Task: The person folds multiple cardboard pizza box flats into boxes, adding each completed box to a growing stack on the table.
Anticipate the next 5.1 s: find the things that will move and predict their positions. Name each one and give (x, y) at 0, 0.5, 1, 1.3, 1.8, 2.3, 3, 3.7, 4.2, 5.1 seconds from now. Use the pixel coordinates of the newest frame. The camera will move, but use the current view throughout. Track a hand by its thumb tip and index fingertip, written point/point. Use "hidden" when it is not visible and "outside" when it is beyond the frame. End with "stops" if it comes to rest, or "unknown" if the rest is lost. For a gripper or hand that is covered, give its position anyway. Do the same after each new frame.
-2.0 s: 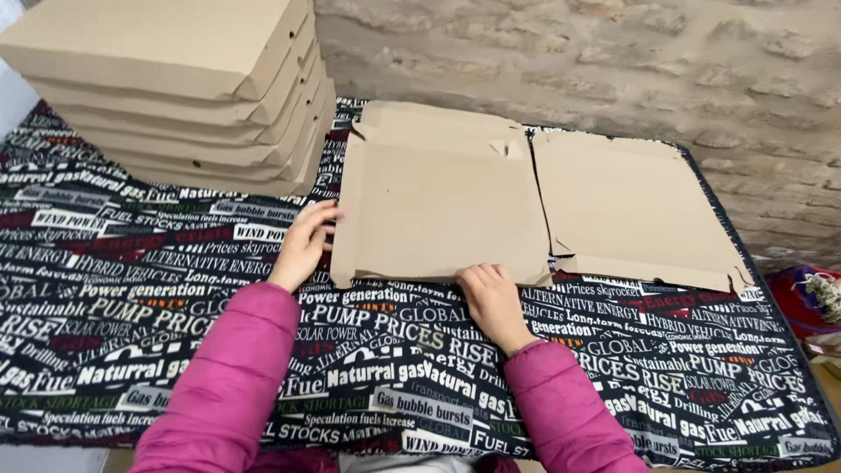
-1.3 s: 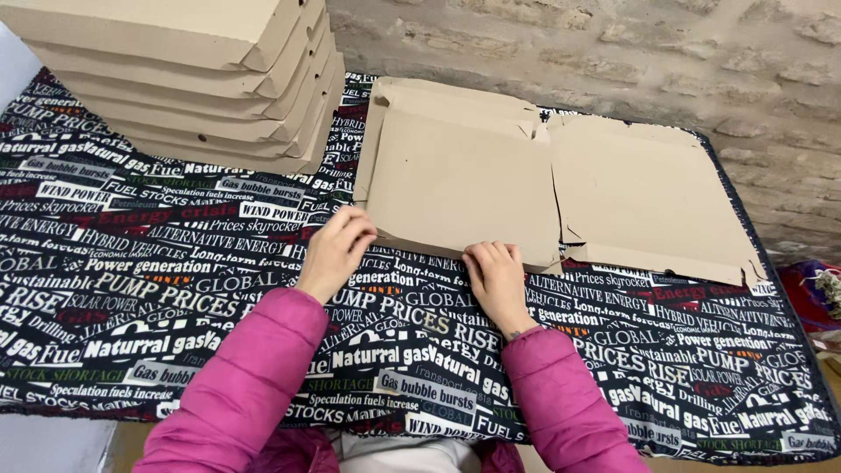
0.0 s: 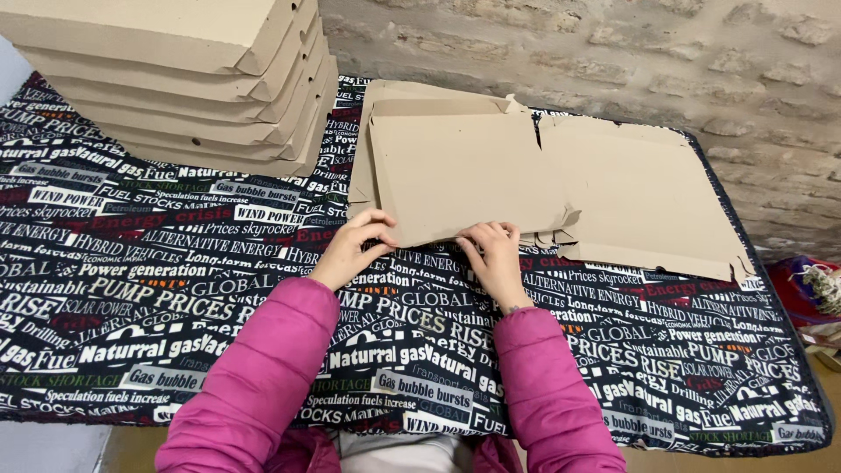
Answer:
left hand: (394, 247)/(395, 243) (392, 236)/(393, 235) (376, 228)/(377, 230) (372, 221)/(364, 212) (418, 277)/(428, 228) (383, 250)/(387, 249) (393, 232)/(389, 230) (386, 227)/(386, 225) (399, 252)/(403, 203) (424, 254)/(418, 254)
right hand: (457, 240)/(454, 241) (479, 245)/(477, 237) (475, 243)/(474, 243) (505, 254)/(514, 248) (416, 265)/(410, 248) (463, 240)/(467, 243) (446, 246)/(451, 250) (453, 250)/(452, 250) (454, 262)/(457, 263) (487, 252)/(487, 248)

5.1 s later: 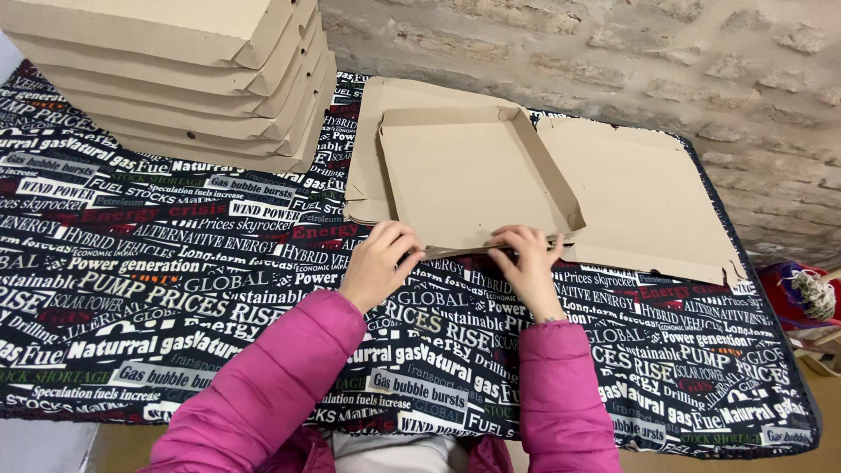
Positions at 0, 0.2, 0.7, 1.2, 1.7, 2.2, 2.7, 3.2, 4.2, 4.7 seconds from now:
cardboard pizza box base: (473, 180) (471, 180) (472, 174) (475, 176) (452, 137) (446, 121) (482, 124) (405, 80) stops
cardboard pizza box lid: (633, 197) (633, 197) (633, 197) (633, 197) (633, 197) (648, 200) (666, 198) (681, 247) (487, 100) (448, 171)
left hand: (422, 255)/(416, 254) (419, 250)/(411, 251) (410, 248)/(402, 247) (401, 250)/(403, 223) (359, 185)/(357, 180) (352, 162)/(345, 151) (407, 179)/(410, 145) (527, 243)/(541, 178) (398, 221)/(358, 206) (350, 244)/(354, 228)
right hand: (485, 254)/(485, 250) (501, 244)/(501, 243) (482, 245)/(481, 246) (475, 251)/(471, 237) (574, 265)/(571, 249) (579, 244)/(575, 240) (607, 230)/(606, 233) (541, 257)/(532, 245) (496, 252)/(484, 241) (497, 248)/(492, 245)

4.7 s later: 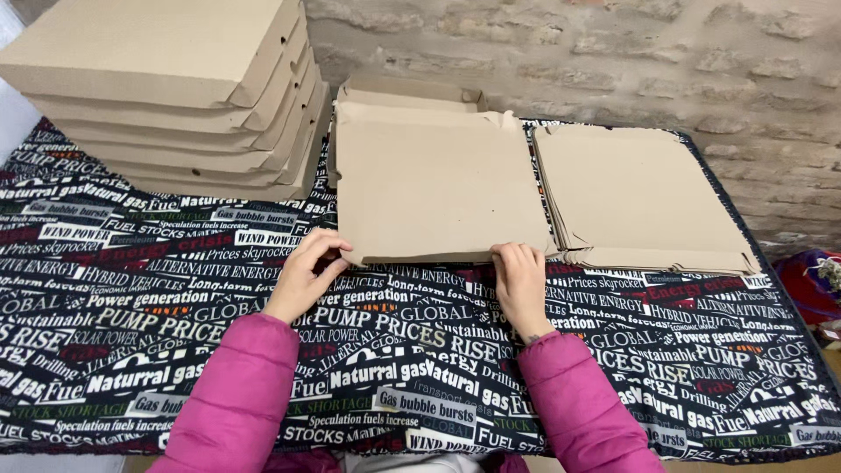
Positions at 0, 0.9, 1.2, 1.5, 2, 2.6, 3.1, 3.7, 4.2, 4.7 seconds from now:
left hand: (349, 264)/(351, 248) (345, 246)/(337, 251) (342, 244)/(339, 247) (355, 255)/(351, 256) (338, 243)/(335, 241) (409, 303)/(419, 256) (391, 272)/(394, 272) (391, 266)/(385, 270) (339, 235)/(338, 236) (438, 319)/(431, 258)
right hand: (496, 257)/(491, 255) (490, 258)/(485, 260) (494, 256)/(490, 257) (494, 256)/(490, 258) (492, 263)/(503, 256) (408, 274)/(407, 271) (432, 263)/(430, 262) (421, 268)/(419, 269) (476, 263)/(477, 246) (409, 279)/(403, 276)

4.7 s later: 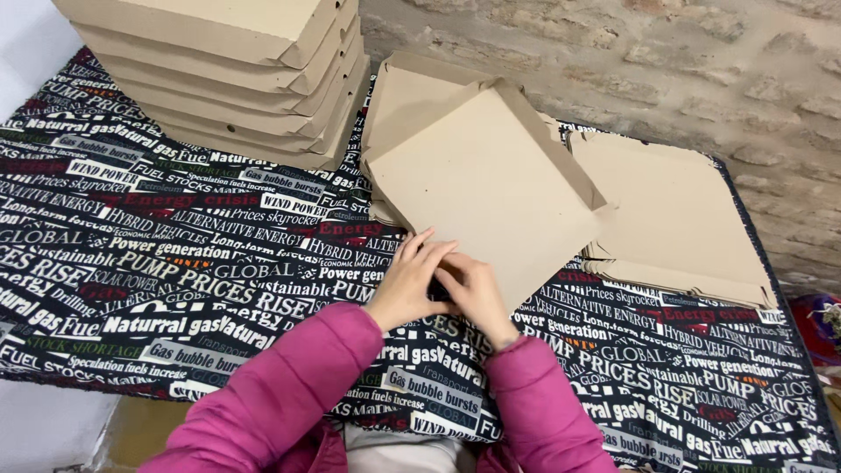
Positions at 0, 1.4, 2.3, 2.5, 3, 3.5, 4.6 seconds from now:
cardboard pizza box lid: (486, 191) (494, 182) (510, 187) (504, 187) (505, 188) (458, 187) (488, 172)
left hand: (457, 310)/(458, 249) (417, 270)/(420, 275) (428, 253)/(422, 255) (425, 248)/(417, 252) (418, 245)/(414, 245) (339, 198)/(340, 199) (425, 249)/(415, 248)
right hand: (435, 266)/(429, 262) (499, 260)/(495, 262) (493, 264)/(487, 265) (493, 263)/(487, 264) (476, 264)/(471, 266) (527, 285)/(517, 251) (465, 251)/(463, 252)

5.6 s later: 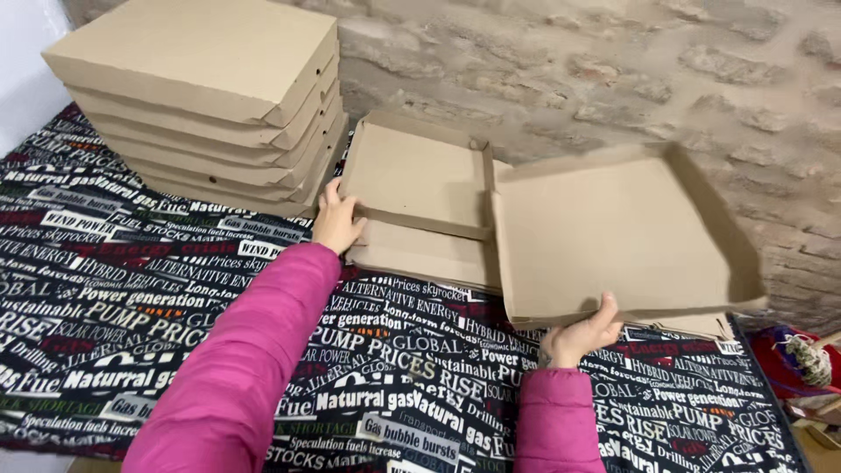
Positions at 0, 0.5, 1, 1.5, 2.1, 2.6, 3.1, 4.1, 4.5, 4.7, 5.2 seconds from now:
cardboard pizza box base: (418, 175) (433, 222) (393, 269) hidden hidden hidden hidden hidden hidden hidden hidden
cardboard pizza box lid: (618, 236) (595, 172) (426, 213) (425, 221) (451, 221) (458, 225) (465, 219) (186, 31) (214, 19) (222, 15) (227, 53)
left hand: (360, 222)/(356, 200) (366, 272)/(354, 268) (366, 271)/(361, 259) (361, 275)/(331, 226) (361, 281)/(372, 244) (355, 253)/(370, 242) (349, 252)/(337, 218) (151, 75)/(60, 74) (215, 87)/(153, 41) (246, 91)/(193, 50) (348, 215)/(356, 181)
right hand: (605, 293)/(606, 301) (570, 236)/(597, 236) (445, 264)/(434, 238) (451, 300)/(440, 268) (515, 309)/(552, 278) (517, 285)/(515, 281) (542, 293)/(538, 275) (525, 295)/(520, 288) (508, 301)/(503, 291) (496, 303)/(493, 293) (453, 314)/(459, 291)

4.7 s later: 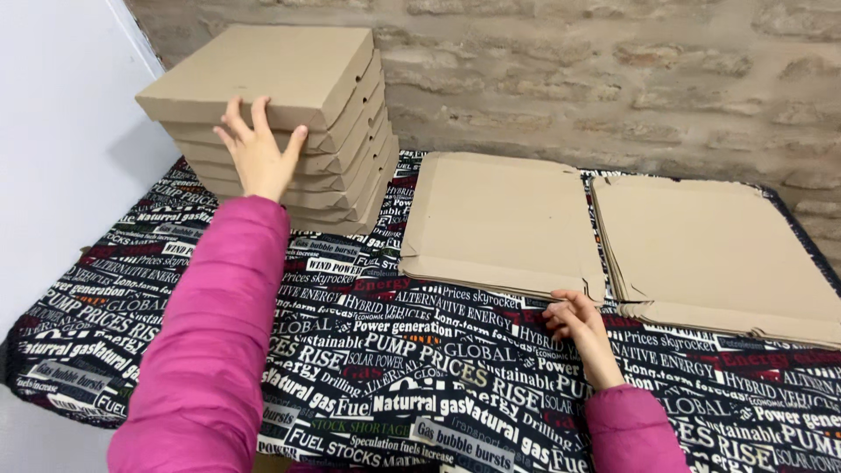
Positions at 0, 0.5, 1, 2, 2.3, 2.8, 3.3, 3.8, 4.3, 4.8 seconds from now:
cardboard pizza box lid: (265, 68) (266, 99) stops
cardboard pizza box flat: (502, 221) (502, 221) (499, 220) (472, 114) (436, 120) (500, 235) (498, 228) (514, 232) stops
left hand: (303, 125)/(261, 98) (398, 226)/(403, 194) (486, 294)/(468, 247) (409, 194)/(420, 168) (391, 164)/(375, 164) (390, 273)/(406, 254) (418, 291)/(419, 287) (442, 288)/(447, 290) (424, 273)/(425, 268) (427, 279)/(415, 265)
right hand: (552, 305)/(551, 295) (508, 318)/(514, 294) (504, 319)/(534, 272) (493, 325)/(504, 288) (499, 312)/(520, 268) (503, 308)/(504, 308) (523, 305)/(530, 301) (517, 304)/(523, 306) (520, 306)/(522, 305) (563, 320)/(571, 303)

